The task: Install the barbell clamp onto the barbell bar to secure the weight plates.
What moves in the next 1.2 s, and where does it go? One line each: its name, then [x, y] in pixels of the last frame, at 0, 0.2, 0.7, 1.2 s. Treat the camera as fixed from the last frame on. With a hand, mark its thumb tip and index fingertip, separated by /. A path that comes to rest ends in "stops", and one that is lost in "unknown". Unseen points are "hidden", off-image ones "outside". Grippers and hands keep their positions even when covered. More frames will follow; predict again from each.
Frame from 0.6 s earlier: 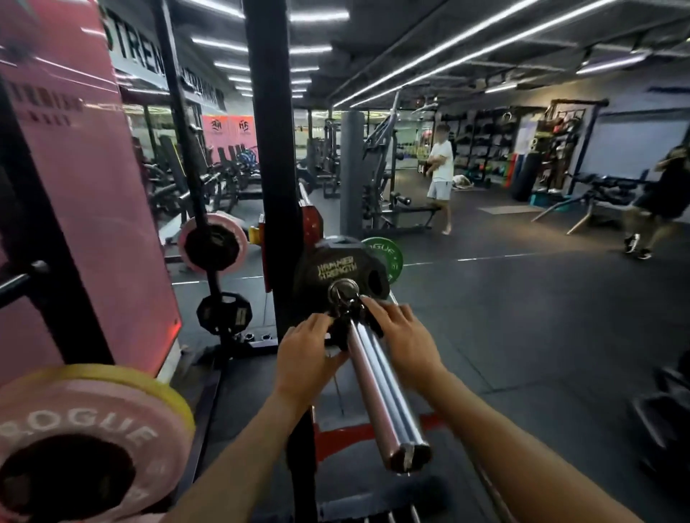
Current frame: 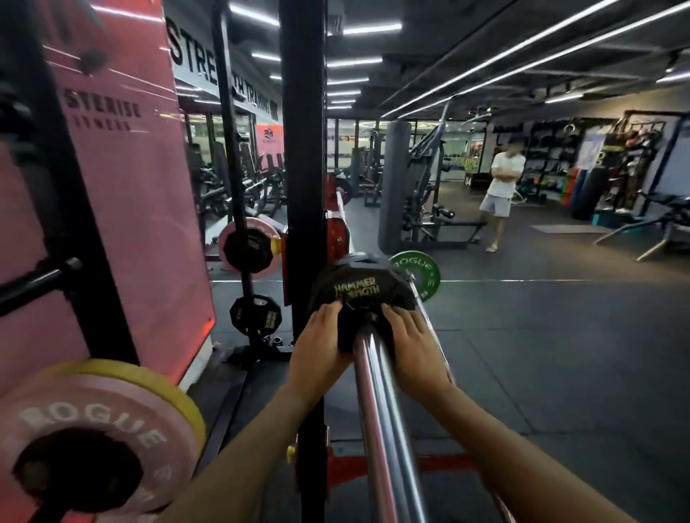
left hand: [364, 332]/[346, 304] [364, 333]/[362, 282] [357, 328]/[356, 292] [359, 334]/[354, 297]
right hand: [381, 342]/[385, 307] [375, 349]/[383, 306] [367, 337]/[377, 288] [372, 340]/[384, 296]

